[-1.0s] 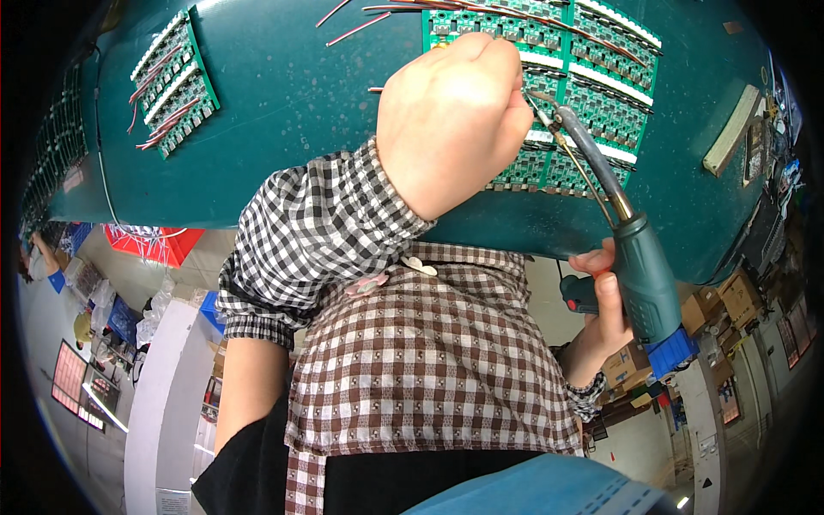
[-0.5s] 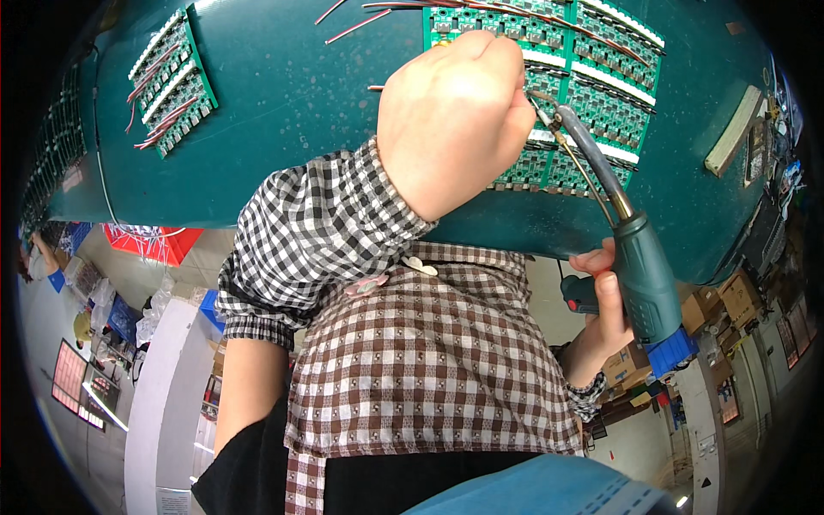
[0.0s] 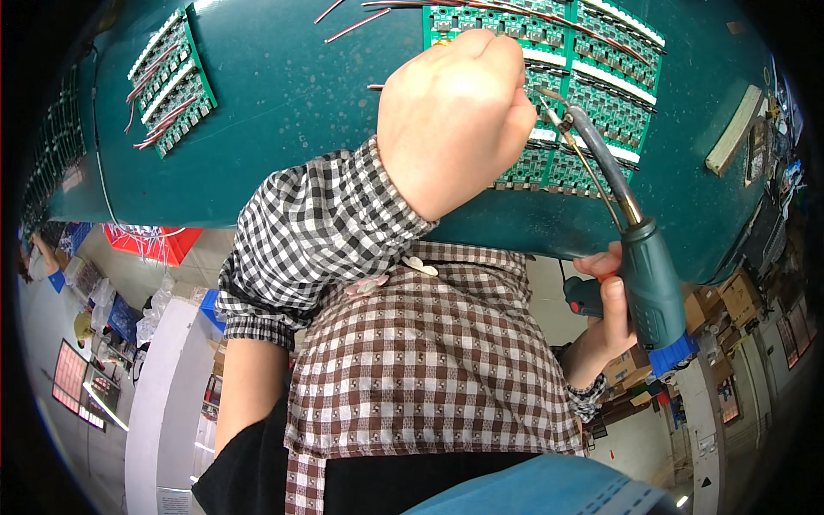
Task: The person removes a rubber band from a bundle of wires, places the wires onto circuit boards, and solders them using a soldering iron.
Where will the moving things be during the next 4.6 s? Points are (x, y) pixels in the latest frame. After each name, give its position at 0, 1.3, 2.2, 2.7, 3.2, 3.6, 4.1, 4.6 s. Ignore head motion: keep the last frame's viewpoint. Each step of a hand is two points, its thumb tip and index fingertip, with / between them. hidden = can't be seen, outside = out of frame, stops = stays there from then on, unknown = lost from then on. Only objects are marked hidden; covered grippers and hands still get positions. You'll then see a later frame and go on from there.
teal soldering gun: (645, 255) (638, 253) (640, 255) (641, 255) (636, 253) (667, 268) (749, 282) (711, 277)
small bunch of red and white wires: (376, 88) (378, 86) hidden hidden hidden (390, 83) (466, 102) (389, 84)
right hand: (609, 278)/(624, 240) (604, 278)/(613, 238) (606, 278)/(616, 241) (605, 280)/(615, 243) (601, 277)/(613, 239) (639, 291)/(643, 249) (752, 267)/(751, 261) (701, 303)/(690, 251)

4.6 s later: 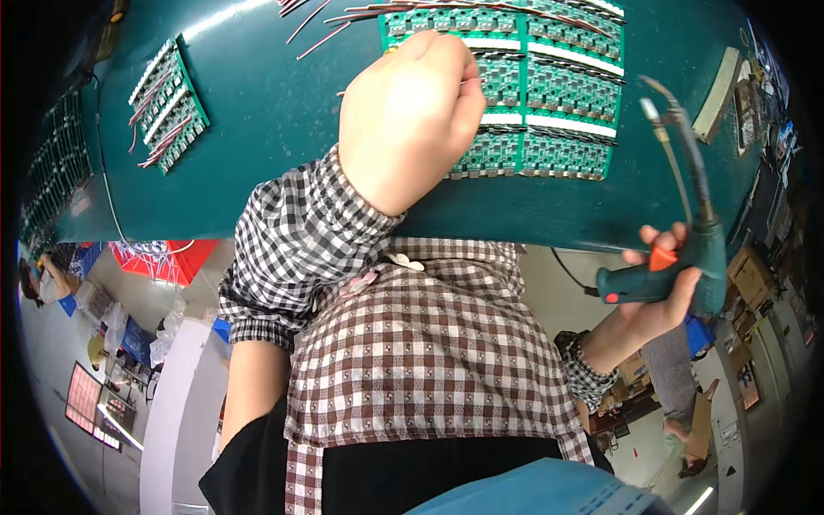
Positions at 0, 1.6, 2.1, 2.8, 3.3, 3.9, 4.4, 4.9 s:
teal soldering gun: (704, 247) (631, 233) (633, 234) (633, 235) (630, 235) (628, 234) (640, 235) (712, 214)
small bunch of red and white wires: (341, 93) (351, 96) (353, 95) (356, 94) (357, 94) (357, 94) (356, 94) (401, 92)
right hand: (696, 277)/(679, 223) (601, 266)/(610, 220) (599, 268)/(607, 225) (598, 270)/(610, 225) (598, 264)/(608, 223) (593, 265)/(604, 226) (611, 268)/(613, 224) (713, 236)/(681, 190)

